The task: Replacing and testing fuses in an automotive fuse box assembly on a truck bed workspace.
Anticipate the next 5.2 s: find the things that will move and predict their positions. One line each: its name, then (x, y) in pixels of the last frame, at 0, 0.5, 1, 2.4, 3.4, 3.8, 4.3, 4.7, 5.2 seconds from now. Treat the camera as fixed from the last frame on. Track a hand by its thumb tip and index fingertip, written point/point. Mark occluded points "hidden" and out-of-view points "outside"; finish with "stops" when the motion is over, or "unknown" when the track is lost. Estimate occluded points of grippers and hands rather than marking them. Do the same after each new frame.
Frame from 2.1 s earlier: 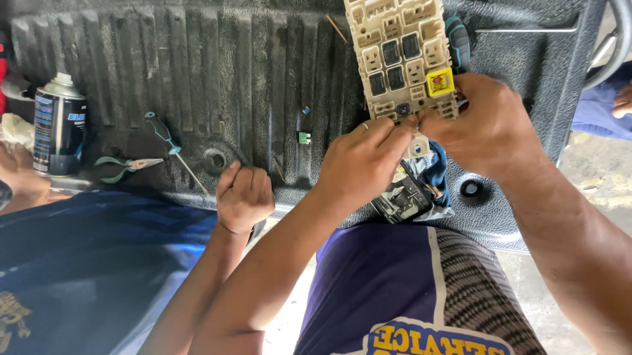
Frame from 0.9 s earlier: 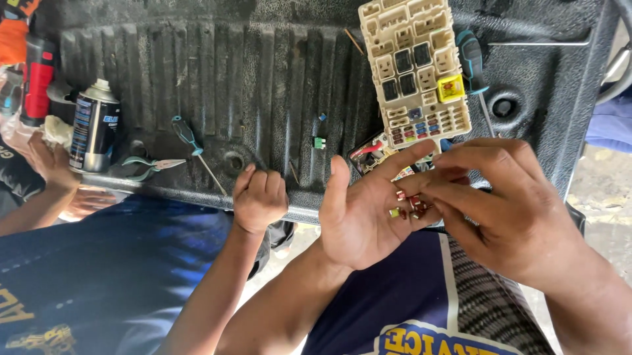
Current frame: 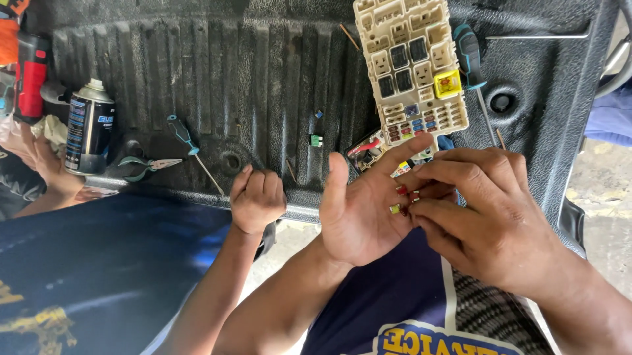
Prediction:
small red blade fuse: (415, 196) (434, 190) (430, 191) (415, 123) hidden hidden hidden hidden hidden
left hand: (329, 153)/(420, 150) (421, 193)/(430, 188) (422, 195)/(427, 191) (411, 148)/(414, 123) (404, 151)/(418, 125) (410, 150)/(427, 123) (367, 140)/(366, 131) (335, 150)/(344, 151) (364, 202)/(371, 183)
right hand: (424, 225)/(418, 206) (440, 203)/(442, 190) (441, 198)/(443, 186) (424, 126)/(424, 113) (432, 120)/(453, 89) (467, 251)/(469, 210) (491, 153)/(513, 121) (411, 110)/(447, 68) (479, 159)/(531, 106)

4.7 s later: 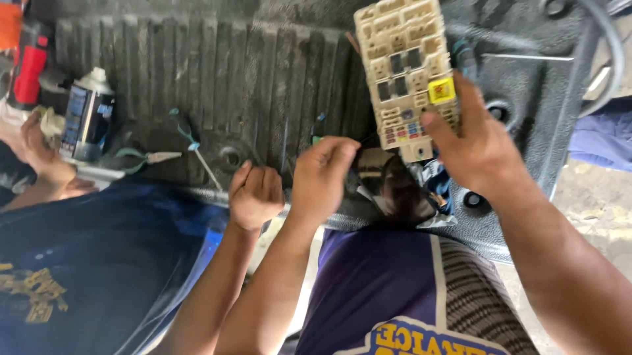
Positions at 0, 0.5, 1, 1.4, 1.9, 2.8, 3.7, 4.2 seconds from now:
left hand: (348, 150)/(356, 152) (371, 203)/(380, 185) (384, 225)/(346, 152) (386, 217)/(351, 149) (334, 187)/(333, 173) (381, 158)/(460, 171) (447, 203)/(452, 199) (451, 208)/(448, 212)
right hand: (424, 118)/(459, 84) (484, 170)/(536, 124) (422, 230)/(418, 196) (414, 235)/(405, 201) (434, 222)/(459, 173) (443, 230)/(440, 218) (465, 206)/(479, 195) (460, 216)/(474, 197)

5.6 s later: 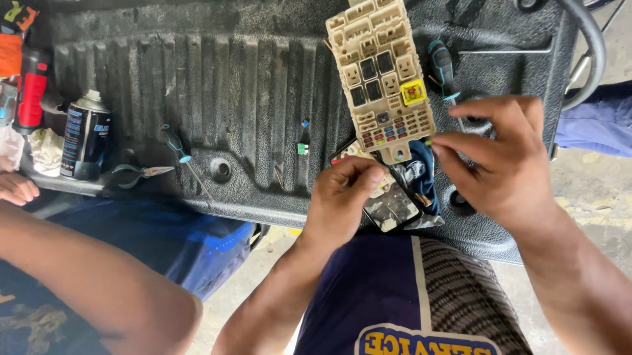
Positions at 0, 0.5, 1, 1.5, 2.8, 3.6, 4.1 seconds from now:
small yellow blade fuse: (429, 142) (416, 132) (416, 129) hidden (417, 131) hidden hidden
left hand: (381, 173)/(385, 177) (395, 157)/(396, 145) (399, 151)/(408, 132) (400, 155)/(410, 131) (403, 154)/(411, 132) (408, 165)/(416, 146) (400, 153)/(405, 132)
right hand: (437, 149)/(439, 141) (428, 141)/(426, 135) (424, 132)/(426, 110) (425, 125)/(431, 102) (433, 132)/(434, 115) (440, 164)/(425, 148) (435, 150)/(419, 134)

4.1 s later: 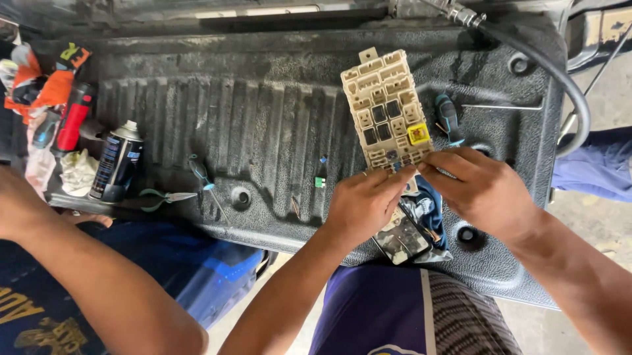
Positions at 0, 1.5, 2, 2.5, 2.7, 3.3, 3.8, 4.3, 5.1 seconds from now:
handful of small blade fuses: hidden (371, 237) (390, 239) hidden hidden hidden hidden hidden hidden
small red blade fuse: hidden hidden (400, 237) (408, 230) (408, 229) (406, 226) (413, 158) (410, 160) hidden
left hand: (407, 185)/(412, 167) (316, 202)/(382, 200) (342, 199)/(409, 203) (401, 233)/(410, 226) (401, 233)/(409, 225) (399, 226)/(404, 226) (379, 202)/(380, 207) (399, 191)/(403, 167) (395, 184)/(406, 158)
right hand: (439, 183)/(423, 168) (430, 210)/(429, 192) (411, 246)/(410, 234) (413, 237)/(414, 222) (414, 237)/(413, 222) (417, 229)/(415, 217) (420, 161)/(423, 159) (424, 162)/(415, 153) (417, 150)/(420, 143)

